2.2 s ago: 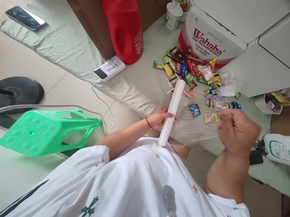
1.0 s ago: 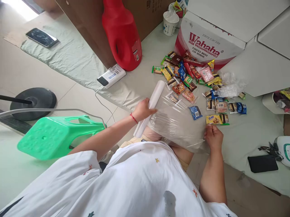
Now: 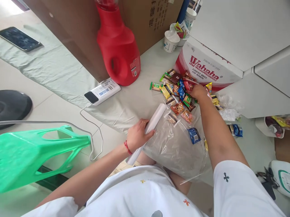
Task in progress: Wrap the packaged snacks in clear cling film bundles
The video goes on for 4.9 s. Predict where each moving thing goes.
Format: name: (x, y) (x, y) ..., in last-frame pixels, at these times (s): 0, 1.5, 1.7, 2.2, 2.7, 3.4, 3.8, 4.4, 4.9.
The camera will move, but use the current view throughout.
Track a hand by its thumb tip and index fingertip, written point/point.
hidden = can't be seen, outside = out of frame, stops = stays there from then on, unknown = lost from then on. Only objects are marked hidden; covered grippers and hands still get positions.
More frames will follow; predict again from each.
cling film roll: (147, 133) (147, 132) (148, 132) (147, 133) (147, 132) (143, 129) (145, 126) (140, 124) (136, 124)
red snack packets: (190, 83) (221, 91) (195, 147) (179, 158) (172, 162) (179, 186) stops
clear cling film sheet: (177, 148) (174, 147) (174, 146) (167, 149) (168, 146) (164, 141) (160, 142) (157, 138) (157, 136)
left hand: (153, 130)/(149, 123) (153, 129)/(149, 123) (153, 129)/(149, 123) (153, 129)/(149, 123) (154, 129)/(149, 122) (151, 123)/(146, 121) (151, 121)/(146, 117) (151, 115)/(145, 120) (149, 122)/(142, 115)
right hand: (186, 92)/(193, 89) (214, 96)/(217, 93) (194, 146)/(199, 143) (176, 148)/(179, 142) (166, 147)/(175, 132) (166, 139)/(173, 128) stops

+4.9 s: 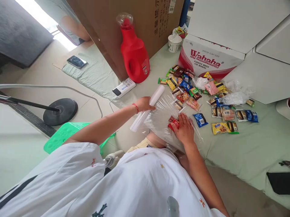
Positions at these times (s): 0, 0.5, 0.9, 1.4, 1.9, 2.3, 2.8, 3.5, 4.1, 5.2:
cling film roll: (147, 108) (144, 94) (138, 93) stops
clear cling film sheet: (165, 121) (162, 116) (161, 114) (174, 126) (177, 131) (181, 129) (183, 128) (180, 127) stops
left hand: (157, 108)/(152, 103) (150, 92)/(142, 88) (149, 91)/(141, 89) (167, 102)/(169, 99) (162, 130)/(166, 121) (171, 126)/(171, 119) (171, 126)/(178, 123) (164, 117)/(164, 119) (163, 116)/(163, 118) (169, 120)/(167, 123)
right hand: (173, 123)/(179, 115) (173, 123)/(179, 115) (173, 123)/(180, 115) (174, 124)/(180, 115) (178, 122)/(181, 114) (187, 121)/(181, 117) (185, 141)/(193, 122) (191, 124)/(190, 124) (176, 112)/(175, 112) (190, 123)/(188, 118)

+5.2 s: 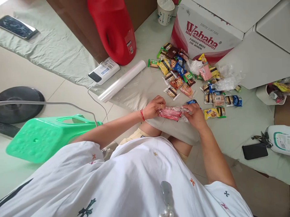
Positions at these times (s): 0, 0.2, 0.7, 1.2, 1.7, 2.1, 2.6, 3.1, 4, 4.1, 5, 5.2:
red snack packets: (171, 113) (169, 116) (170, 115) (162, 113) (164, 116) (167, 113) (167, 115) (168, 115) (176, 105) (179, 107) (273, 85) (289, 81)
clear cling film sheet: (174, 113) (172, 117) (172, 116) (163, 113) (165, 116) (167, 113) (167, 115) (168, 115) (176, 104) (179, 107) (272, 85) (289, 81)
left hand: (163, 109)/(161, 113) (161, 115)/(160, 118) (161, 121)/(167, 123) (159, 117)/(160, 108) (157, 114)/(158, 116) (165, 126)/(169, 114) (160, 126)/(168, 116) (170, 126)/(171, 112) (174, 109)/(177, 105) (176, 110)/(179, 106) (157, 114)/(156, 113) (133, 101)/(134, 103)
right hand: (183, 111)/(181, 106) (190, 121)/(184, 120) (181, 113)/(183, 112) (163, 115)/(163, 111) (163, 118)/(163, 110) (165, 128)/(166, 113) (167, 125)/(170, 111) (167, 125)/(170, 111) (185, 115)/(185, 106) (185, 116)/(186, 106) unknown

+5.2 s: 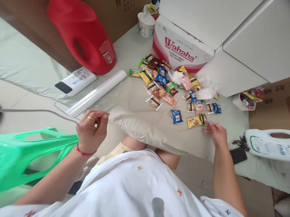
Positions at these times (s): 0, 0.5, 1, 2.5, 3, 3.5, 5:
cling film roll: (97, 93) (103, 92) (118, 100) (131, 117) (126, 118) (124, 115) (108, 94)
clear cling film sheet: hidden hidden hidden (187, 110) (172, 128) (161, 130) (146, 116)
left hand: (108, 115)/(109, 117) (92, 92)/(91, 93) (120, 106)/(112, 107) (131, 117)/(138, 115) (135, 116)/(128, 110) (133, 108)/(127, 108) (119, 92)/(111, 85)
right hand: (211, 121)/(211, 124) (199, 138)/(200, 138) (143, 107)/(143, 106) unknown

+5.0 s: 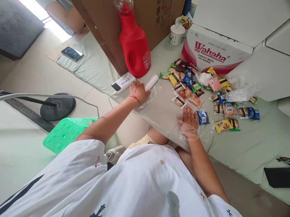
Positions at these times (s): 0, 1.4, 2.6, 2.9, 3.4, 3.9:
clear cling film sheet: (170, 113) (194, 125) (190, 127) (194, 130) (194, 135) (198, 137)
left hand: (150, 90)/(144, 85) (180, 103)/(179, 105) (178, 101)/(178, 100) (180, 109)/(184, 108) (185, 115)/(183, 112) (196, 117)/(195, 119)
right hand: (179, 116)/(184, 107) (198, 124)/(194, 119) (174, 145)/(166, 138) (172, 143)/(166, 137) (177, 150)/(171, 142) (177, 149)/(171, 142)

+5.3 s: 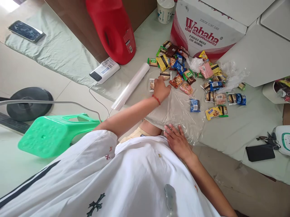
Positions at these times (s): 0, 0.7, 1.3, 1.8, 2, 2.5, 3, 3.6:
clear cling film sheet: (184, 115) (180, 116) (176, 114) stops
pale orange snack packet: (187, 88) (187, 88) (185, 87) (191, 90) (209, 84) (179, 110) stops
orange snack packet with barcode: (220, 98) (220, 98) (220, 98) (220, 98) (220, 98) (220, 98) (219, 98) (181, 110)
left hand: (169, 86)/(169, 81) (176, 115)/(177, 105) (167, 112)/(169, 101) (168, 113)/(168, 101) stops
right hand: (169, 138)/(163, 133) (185, 117)/(189, 108) (191, 86)/(192, 81) (190, 92)/(194, 88) (207, 80)/(210, 81) (178, 109)/(182, 113) (214, 98)/(222, 95) (182, 116)/(179, 103)

